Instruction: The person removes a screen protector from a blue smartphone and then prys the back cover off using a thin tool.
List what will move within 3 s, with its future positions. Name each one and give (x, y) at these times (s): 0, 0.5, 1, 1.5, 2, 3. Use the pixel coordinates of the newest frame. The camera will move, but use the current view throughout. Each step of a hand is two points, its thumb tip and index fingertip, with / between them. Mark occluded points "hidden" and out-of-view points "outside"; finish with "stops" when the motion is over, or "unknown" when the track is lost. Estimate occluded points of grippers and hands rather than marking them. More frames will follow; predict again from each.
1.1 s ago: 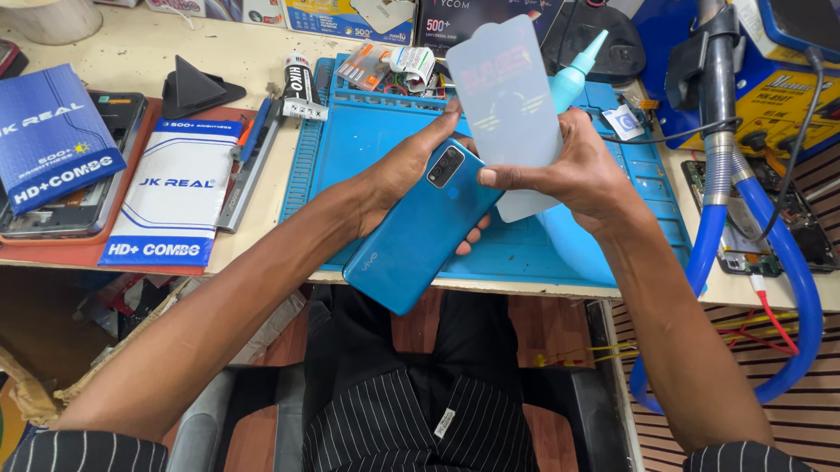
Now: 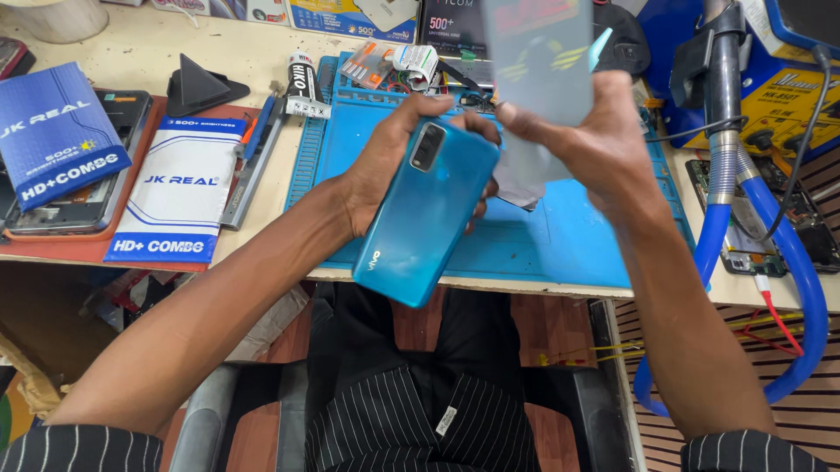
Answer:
blue smartphone: (427, 212) (434, 172) (506, 191) (489, 204) (495, 204) (490, 210)
screen protector with red and yellow print: (539, 68) (501, 124) stops
left hand: (447, 93)/(497, 142) (382, 86)/(447, 80) (462, 191)/(466, 121) (440, 188)/(447, 152) (440, 192)/(443, 166) (420, 206)/(429, 198)
right hand: (497, 133)/(524, 92) (486, 155)/(486, 140) (524, 159)/(517, 152) (502, 193)/(491, 164) (504, 197)/(490, 167) (488, 205)/(479, 184)

